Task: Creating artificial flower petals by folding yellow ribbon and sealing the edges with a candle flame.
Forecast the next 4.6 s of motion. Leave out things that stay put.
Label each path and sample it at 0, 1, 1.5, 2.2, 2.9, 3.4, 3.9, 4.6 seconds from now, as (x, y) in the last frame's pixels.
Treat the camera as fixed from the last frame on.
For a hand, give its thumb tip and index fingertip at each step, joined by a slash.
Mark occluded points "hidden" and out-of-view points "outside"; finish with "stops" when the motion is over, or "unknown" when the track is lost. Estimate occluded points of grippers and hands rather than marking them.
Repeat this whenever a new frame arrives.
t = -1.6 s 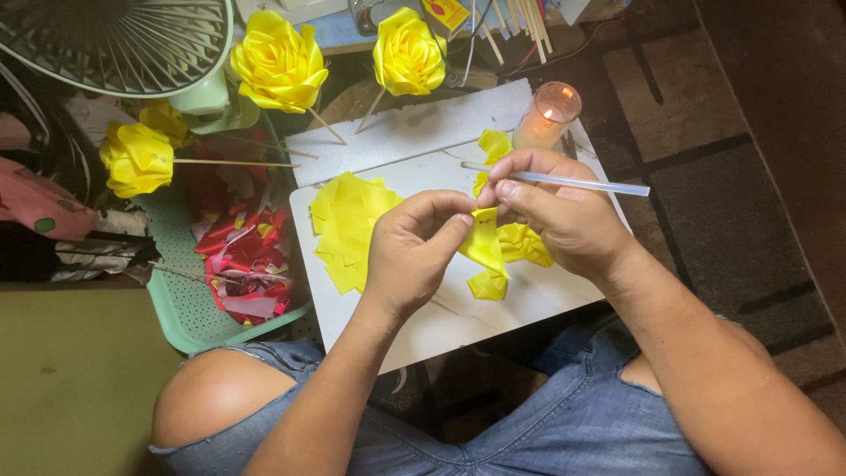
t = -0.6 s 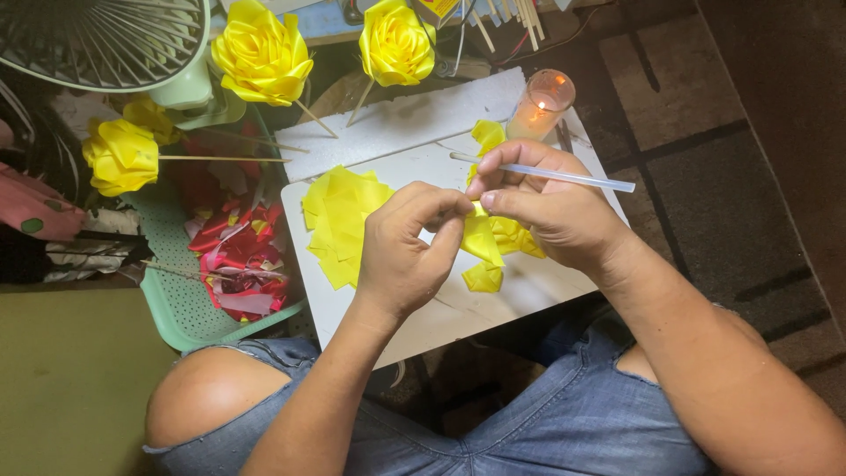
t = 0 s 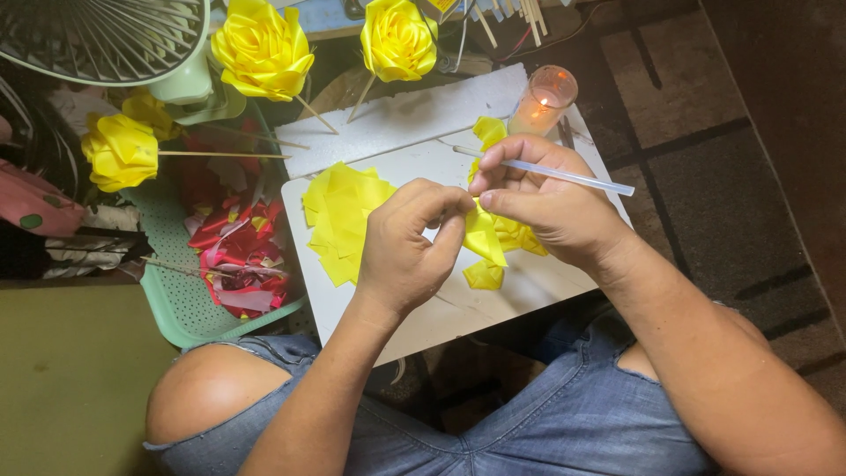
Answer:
translucent hot glue stick: (542, 169) (537, 187) (534, 181) (544, 177) (580, 146) (640, 128) (585, 169) (567, 186)
folded yellow ribbon petal: (481, 230) (478, 230) (475, 222) (472, 210) (458, 190) (475, 217) (438, 170) (430, 168)
left hand: (459, 212)/(474, 206) (463, 208)/(450, 195) (457, 199)/(452, 180) (464, 203)/(465, 200) (456, 199)/(458, 188) (466, 222)/(472, 214) (434, 184)/(438, 180) (428, 183)/(406, 168)
right hand: (484, 201)/(479, 164) (485, 205)/(473, 176) (475, 206)/(475, 169) (480, 194)/(481, 171) (539, 127)/(506, 106) (586, 96)/(584, 79) (493, 174)/(495, 155) (478, 183)/(483, 174)

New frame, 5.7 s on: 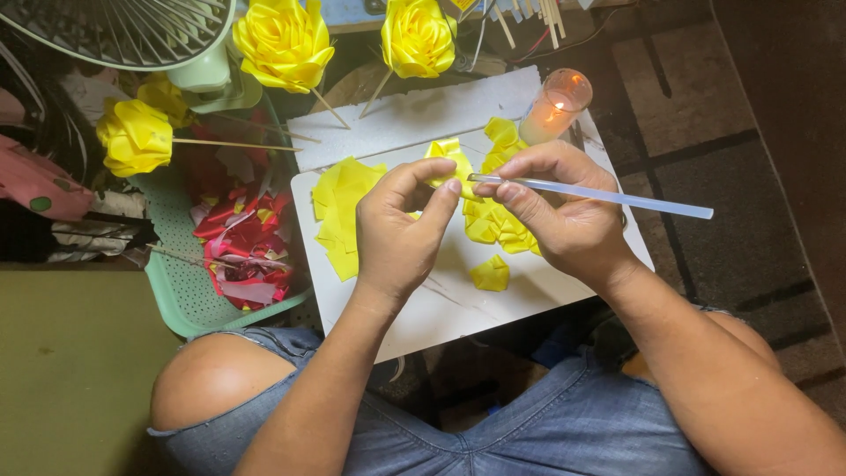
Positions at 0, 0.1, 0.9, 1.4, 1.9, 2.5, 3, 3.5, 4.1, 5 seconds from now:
translucent hot glue stick: (590, 194) (590, 194) (578, 201) (580, 209) (551, 233) (552, 163) (593, 165) (563, 234) (561, 216) (584, 191)
folded yellow ribbon petal: (449, 164) (450, 164) (451, 170) (448, 170) (448, 173) (469, 183) (484, 180) (453, 172) (465, 169) (475, 172)
left hand: (452, 185)/(453, 170) (452, 188)/(452, 169) (454, 188)/(449, 158) (451, 187)/(445, 156) (451, 188)/(445, 156) (468, 200)/(464, 158) (474, 211)/(459, 146) (452, 194)/(435, 150) (464, 195)/(444, 142) (490, 215)/(464, 144)
right hand: (499, 185)/(503, 180) (498, 184)/(503, 178) (499, 188)/(493, 175) (503, 185)/(493, 180) (490, 192)/(481, 195) (532, 152)/(520, 147) (502, 182)/(509, 152) (496, 204)/(496, 217) (480, 200)/(507, 182) (493, 193)/(522, 157)

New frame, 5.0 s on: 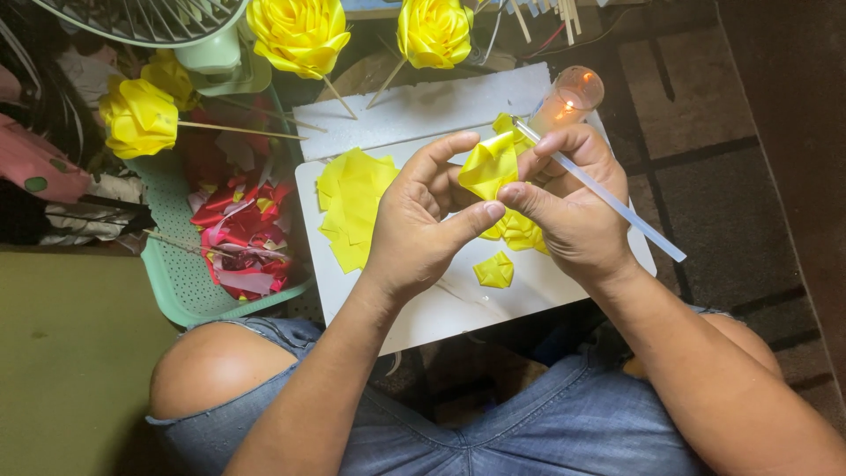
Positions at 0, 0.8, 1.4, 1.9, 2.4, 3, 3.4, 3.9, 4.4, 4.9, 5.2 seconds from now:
translucent hot glue stick: (599, 190) (596, 189) (608, 179) (591, 187) (575, 193) (695, 129) (715, 121) (728, 96) (727, 92) (676, 111) (659, 111)
folded yellow ribbon petal: (489, 168) (494, 174) (473, 170) (484, 202) (481, 204) (483, 184) hidden hidden hidden hidden hidden
flat yellow ribbon piece: hidden hidden hidden hidden hidden hidden hidden hidden hidden (407, 198) (438, 204)
left hand: (505, 212)/(480, 139) (500, 211)/(476, 167) (483, 201)/(463, 167) (499, 210)/(498, 193) (477, 189)/(492, 199) (467, 184)/(472, 177) (442, 178)/(438, 149) (384, 237)/(378, 232) (385, 200)/(381, 216) (398, 193)/(380, 210) (446, 191)/(421, 192)
right hand: (506, 190)/(536, 154) (511, 184)/(533, 163) (532, 157)/(541, 148) (502, 183)/(528, 156) (495, 195)/(521, 152) (655, 86)/(608, 91) (637, 97)/(659, 91) (672, 83)/(668, 73) (670, 77)/(668, 68) (628, 98)/(618, 88) (628, 91)/(595, 98)

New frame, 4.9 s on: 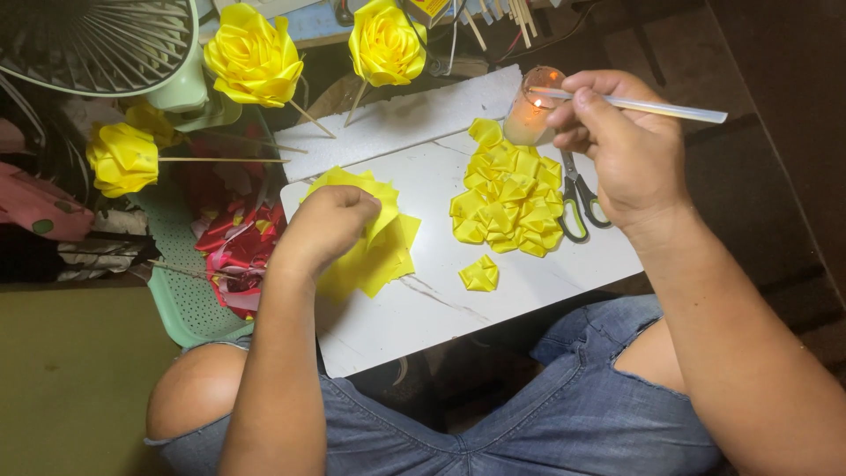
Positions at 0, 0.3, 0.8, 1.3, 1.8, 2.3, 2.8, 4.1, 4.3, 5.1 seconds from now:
translucent hot glue stick: (627, 104) (607, 107) (596, 108) (603, 105) (650, 82) (680, 65) (673, 65) (622, 80) (626, 98) (510, 216)
flat yellow ribbon piece: (378, 212) (410, 215) (434, 197) (451, 212) (452, 203) (451, 199) (452, 201) (440, 187) (428, 177) (417, 173)
left hand: (370, 207)/(352, 225) (417, 201)/(392, 204) (426, 193)/(428, 176) (422, 233)/(447, 222) (451, 201)/(452, 205) (455, 218)/(456, 193) (448, 212)/(458, 200) (423, 194)/(435, 191) (415, 187)/(427, 184) (406, 184)/(419, 189)
right hand: (579, 96)/(568, 88) (574, 91)/(545, 100) (543, 111)/(536, 106) (551, 104)/(543, 104) (587, 81)/(583, 78) (625, 56)/(628, 59) (609, 62)/(625, 56) (574, 83)/(576, 71) (547, 95)/(557, 86) (457, 211)/(442, 214)

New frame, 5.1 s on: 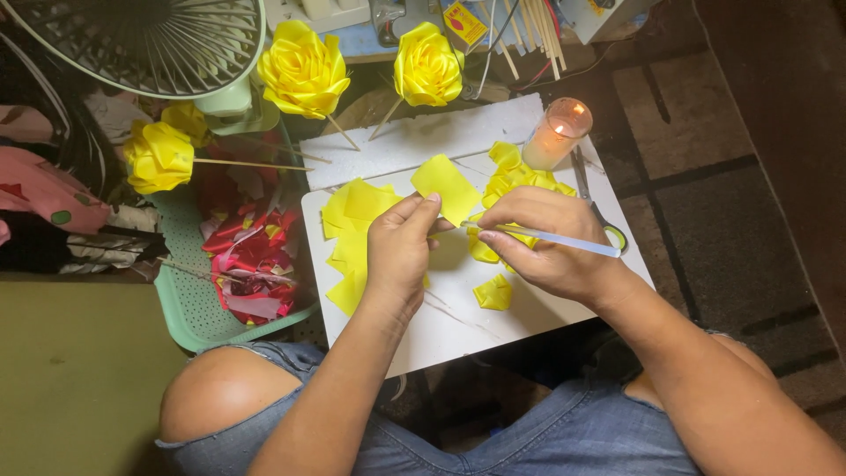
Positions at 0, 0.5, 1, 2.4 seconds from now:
translucent hot glue stick: (542, 237) (535, 238) (595, 214) (536, 196)
right hand: (489, 228)/(476, 230) (488, 231)/(475, 233) (539, 190)/(517, 186) (476, 206)/(499, 177)

